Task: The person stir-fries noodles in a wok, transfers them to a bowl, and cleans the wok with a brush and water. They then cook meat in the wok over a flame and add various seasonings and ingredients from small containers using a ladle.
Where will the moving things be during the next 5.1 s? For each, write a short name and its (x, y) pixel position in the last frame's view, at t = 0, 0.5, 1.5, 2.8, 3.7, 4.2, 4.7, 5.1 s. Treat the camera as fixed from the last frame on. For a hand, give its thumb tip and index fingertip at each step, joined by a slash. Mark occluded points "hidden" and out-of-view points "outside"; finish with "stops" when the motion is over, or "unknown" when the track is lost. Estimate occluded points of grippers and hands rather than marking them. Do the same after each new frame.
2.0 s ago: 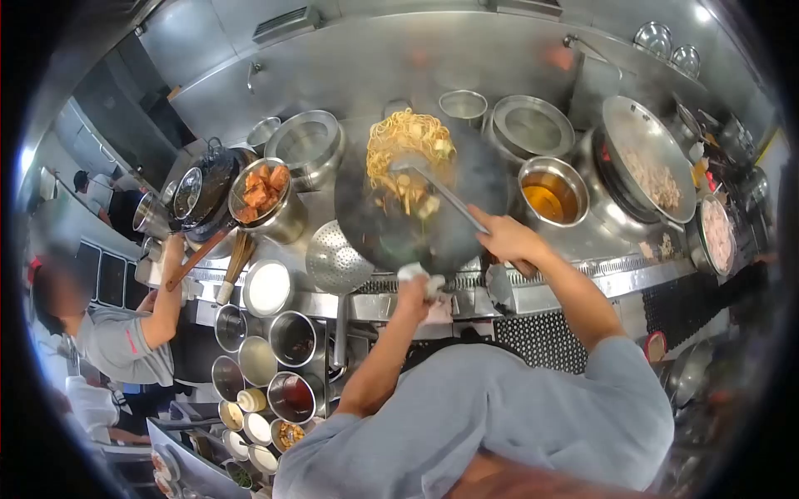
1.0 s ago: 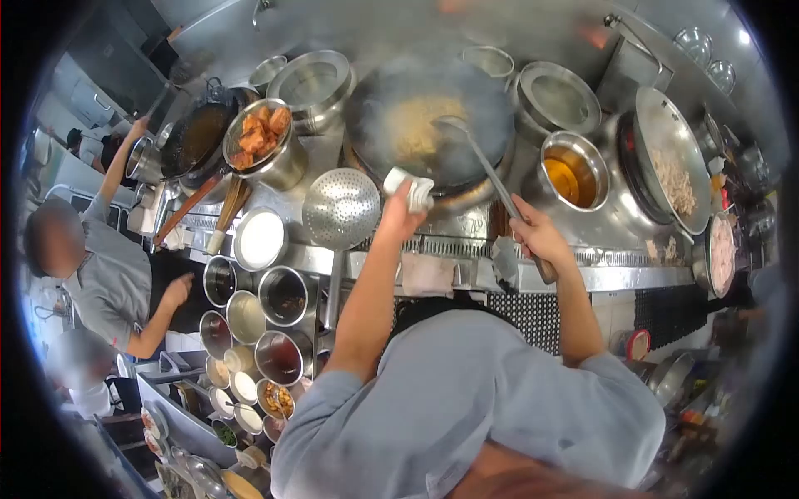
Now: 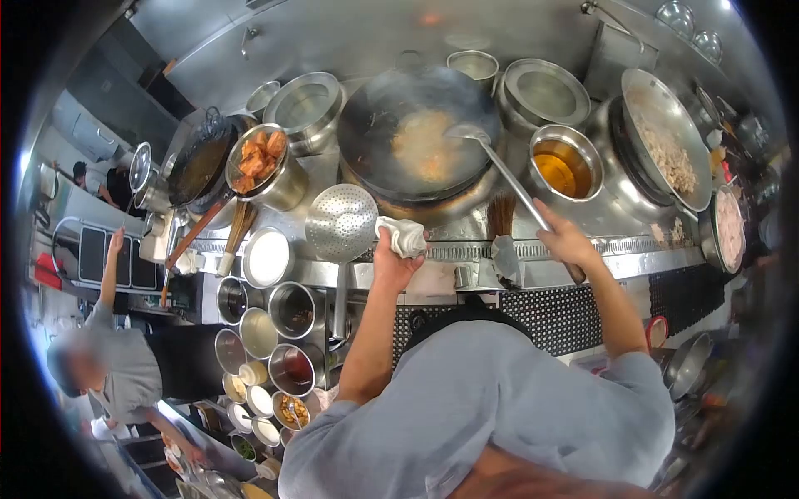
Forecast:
black wok: (419, 135) (422, 136) (426, 150) (421, 135) stops
long metal ladle: (513, 185) (485, 210) (464, 174) (463, 182) stops
white cloth: (402, 236) (408, 200) (418, 238) (462, 420) (478, 491) outside outside outside
stir-fried noodles: (427, 145) (430, 139) (413, 118) (411, 140) stops
left hand: (379, 226)/(413, 225) (415, 194)/(415, 192) (426, 237)/(424, 230) (475, 416)/(464, 418) (486, 487)/(478, 485) outside outside outside
right hand: (543, 234)/(537, 197) (523, 254)/(511, 223) (488, 214)/(484, 183) (467, 420)/(463, 424) (468, 469)/(463, 456) (461, 468)/(454, 456) (420, 346)/(419, 346) (431, 360)/(429, 361)

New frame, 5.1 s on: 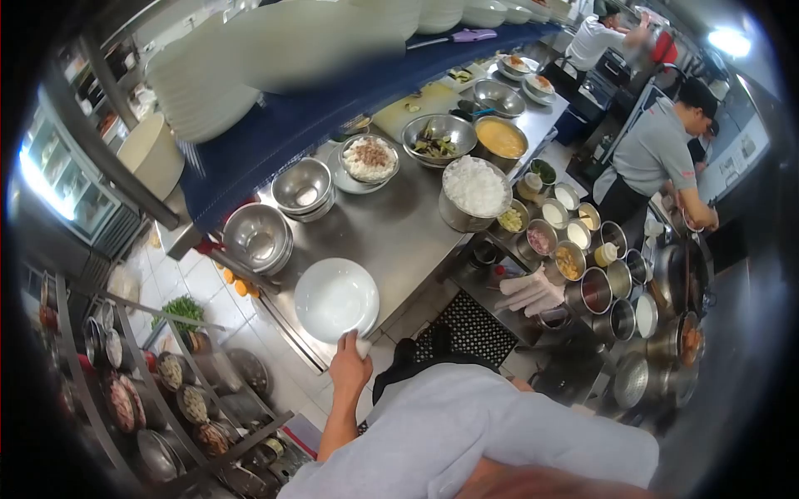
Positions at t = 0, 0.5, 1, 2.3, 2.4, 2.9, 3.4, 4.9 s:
black wok: (626, 451) (626, 451) (626, 451) (626, 451) (626, 451) (626, 451) (626, 451) (648, 451)
long metal ladle: (616, 469) (616, 469) (616, 469) (616, 469) (616, 469) (611, 474) (635, 469) (628, 487)
white cloth: (358, 344) (401, 328) (473, 371) (560, 432) (565, 428) (610, 399) (634, 426) (633, 432)
left hand: (366, 355)/(354, 331) (403, 341)/(409, 316) (470, 386)/(482, 373) (557, 438)/(559, 430) (562, 434)/(564, 427) (621, 397)/(610, 407) (648, 412)/(637, 427) (637, 434)/(631, 437)
right hand: (504, 384)/(502, 380) (500, 403)/(502, 400) (488, 415)/(492, 416) (602, 461)/(604, 464) (619, 458)/(623, 456) (607, 470)/(610, 477) (636, 470)/(634, 468) (613, 494)/(619, 497)

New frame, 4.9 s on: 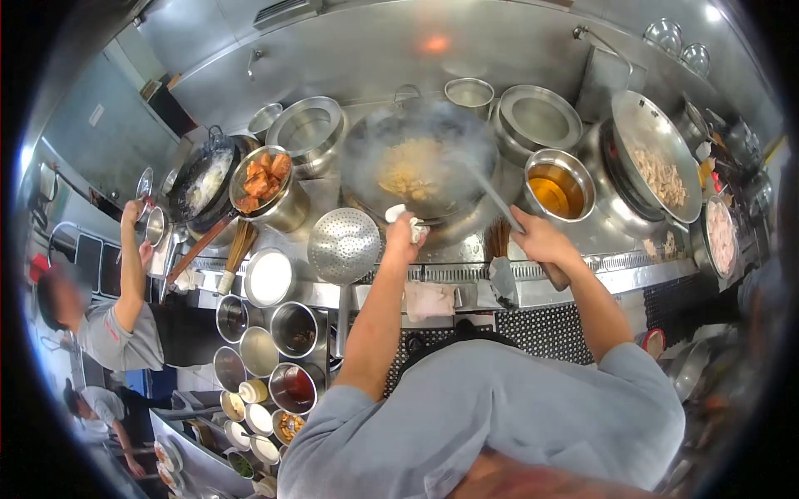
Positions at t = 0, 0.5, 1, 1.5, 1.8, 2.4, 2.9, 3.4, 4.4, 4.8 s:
black wok: (418, 161) (417, 164) (418, 163) (444, 166) (438, 176) (438, 168) (455, 174) (423, 171) (417, 180) (418, 163)
long metal ladle: (497, 202) (496, 223) (494, 235) (504, 238) (486, 202) (491, 219) (509, 232) (506, 218) (489, 217) (489, 206)
white cloth: (406, 222) (392, 239) (412, 226) (422, 233) (423, 264) (412, 229) (420, 238) (405, 234) (409, 246) (407, 218)
stir-fried noodles: (415, 168) (414, 165) (414, 165) (439, 162) (431, 152) (430, 175) (435, 176) (404, 163) (412, 163) (411, 164)
left hand: (407, 213)/(413, 216) (368, 227)/(405, 221) (391, 212)/(416, 213) (423, 225)/(428, 227) (426, 260)/(428, 257) (409, 220)/(416, 220) (421, 227)/(429, 226) (407, 231)/(407, 228) (415, 243)/(414, 238) (414, 214)/(418, 212)
right hand: (519, 235)/(514, 205) (522, 264)/(518, 235) (516, 274)/(511, 240) (519, 269)/(506, 237) (498, 238)/(490, 215) (504, 247)/(495, 233) (521, 255)/(508, 237) (517, 250)/(516, 222) (514, 248)/(508, 215) (517, 240)/(512, 213)

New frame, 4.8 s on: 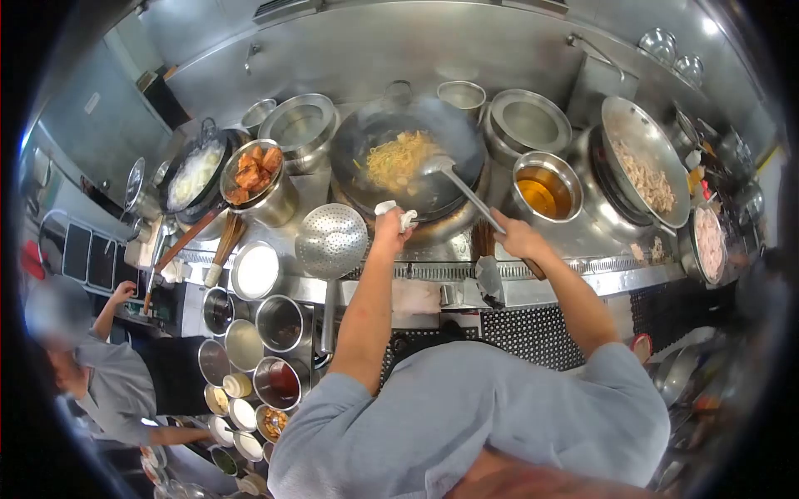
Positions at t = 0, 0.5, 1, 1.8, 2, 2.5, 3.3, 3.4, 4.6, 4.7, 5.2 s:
black wok: (408, 160) (405, 160) (400, 178) (412, 179) (411, 169) (407, 160) (414, 177) (412, 169) (410, 167) (412, 170) (414, 172)
long metal ladle: (477, 203) (414, 167) (483, 205) (469, 206) (464, 213) (504, 235) (461, 201) (464, 208) (464, 203) (454, 193) (455, 198)
white cloth: (396, 215) (396, 216) (417, 240) (401, 250) (403, 224) (392, 214) (405, 252) (399, 235) (402, 224) (401, 239) (403, 239)
stir-fried noodles: (401, 161) (399, 165) (422, 183) (403, 147) (398, 172) (404, 166) (400, 158) (404, 172) (404, 176) (404, 158) (409, 155)
left hand: (403, 211)/(406, 209) (402, 211)/(403, 210) (422, 231)/(421, 226) (405, 246)/(405, 241) (406, 218)/(409, 216) (396, 210)/(398, 209) (409, 249)/(407, 244) (404, 235)/(406, 232) (404, 217)/(408, 215) (405, 236)/(409, 235) (408, 236)/(412, 234)
right hand: (504, 238)/(499, 211) (434, 183)/(429, 177) (512, 232)/(499, 202) (496, 234)/(487, 205) (487, 229)/(478, 208) (535, 267)/(525, 232) (488, 228)/(482, 201) (491, 232)/(482, 206) (488, 223)/(477, 204) (474, 224)/(468, 202) (480, 222)/(474, 199)

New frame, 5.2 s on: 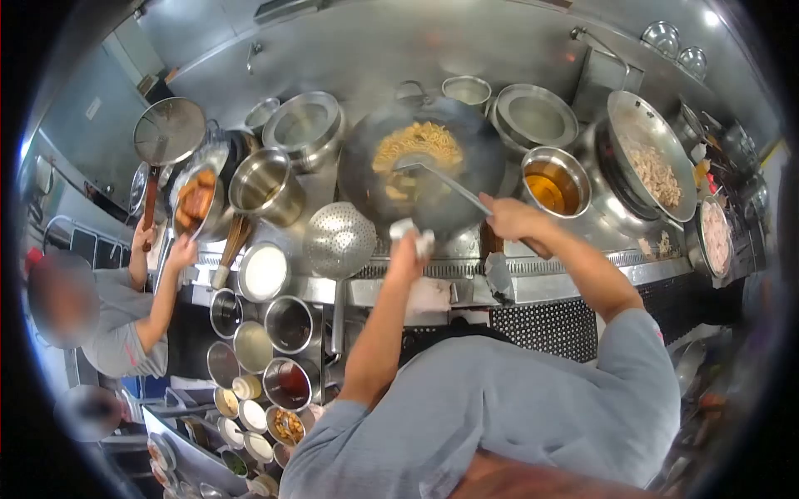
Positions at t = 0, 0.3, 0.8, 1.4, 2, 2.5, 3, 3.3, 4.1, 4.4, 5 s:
black wok: (422, 170) (421, 173) (428, 171) (418, 179) (400, 255) outside (592, 498) outside outside outside outside
long metal ladle: (464, 195) (480, 195) (469, 207) (448, 277) (462, 275) (488, 496) outside outside outside outside outside
white cloth: (412, 237) (405, 229) (413, 236) (404, 267) (433, 339) (562, 474) (613, 438) (563, 480) outside outside (564, 495)
stir-fried noodles: (417, 152) (412, 175) (414, 175) (406, 202) (389, 274) outside (593, 476) outside outside outside outside
left hand: (417, 234)/(422, 232) (407, 222)/(410, 222) (420, 240)/(413, 229) (407, 256)/(410, 259) (440, 335)/(431, 326) (562, 469)/(547, 477) (610, 441)/(608, 442) (564, 483)/(561, 483) outside outside outside/(561, 498)
right hand: (489, 219)/(483, 195) (499, 221)/(496, 221) (482, 229)/(474, 229) (467, 332)/(470, 321) (508, 281)/(502, 278) (515, 449)/(510, 457) outside outside outside outside outside

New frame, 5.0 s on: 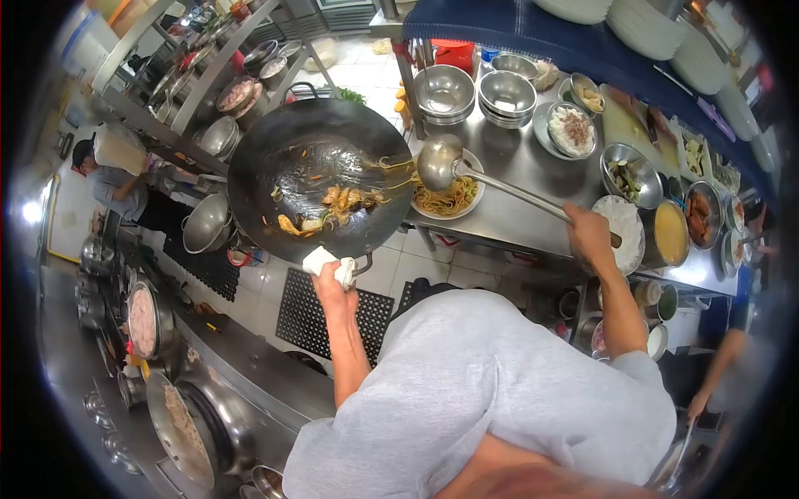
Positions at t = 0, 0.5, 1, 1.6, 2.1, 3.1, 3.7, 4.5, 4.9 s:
black wok: (321, 185) (328, 180) (322, 193) (327, 183) (329, 184) (324, 232) (292, 199) (260, 222) (272, 276)
long metal ladle: (512, 191) (394, 217) (399, 199) (466, 203) (470, 197) (451, 256) (399, 271) (290, 307) (321, 371)
white cloth: (328, 264) (336, 273) (334, 285) (331, 278) (323, 276) (284, 271) (252, 259) (232, 254) (244, 281)
left hand: (333, 261)/(333, 255) (341, 274)/(339, 262) (338, 283)/(335, 271) (339, 277)/(333, 264) (329, 274)/(323, 258) (285, 262)/(295, 264) (251, 250)/(263, 251) (232, 256)/(237, 257) (240, 286)/(252, 286)
right hand: (571, 224)/(570, 213) (469, 238)/(461, 229) (475, 218)/(464, 209) (530, 231)/(526, 224) (531, 223)/(526, 216) (430, 315)/(432, 311) (353, 344)/(358, 343) (250, 331)/(253, 330) (267, 361)/(270, 360)

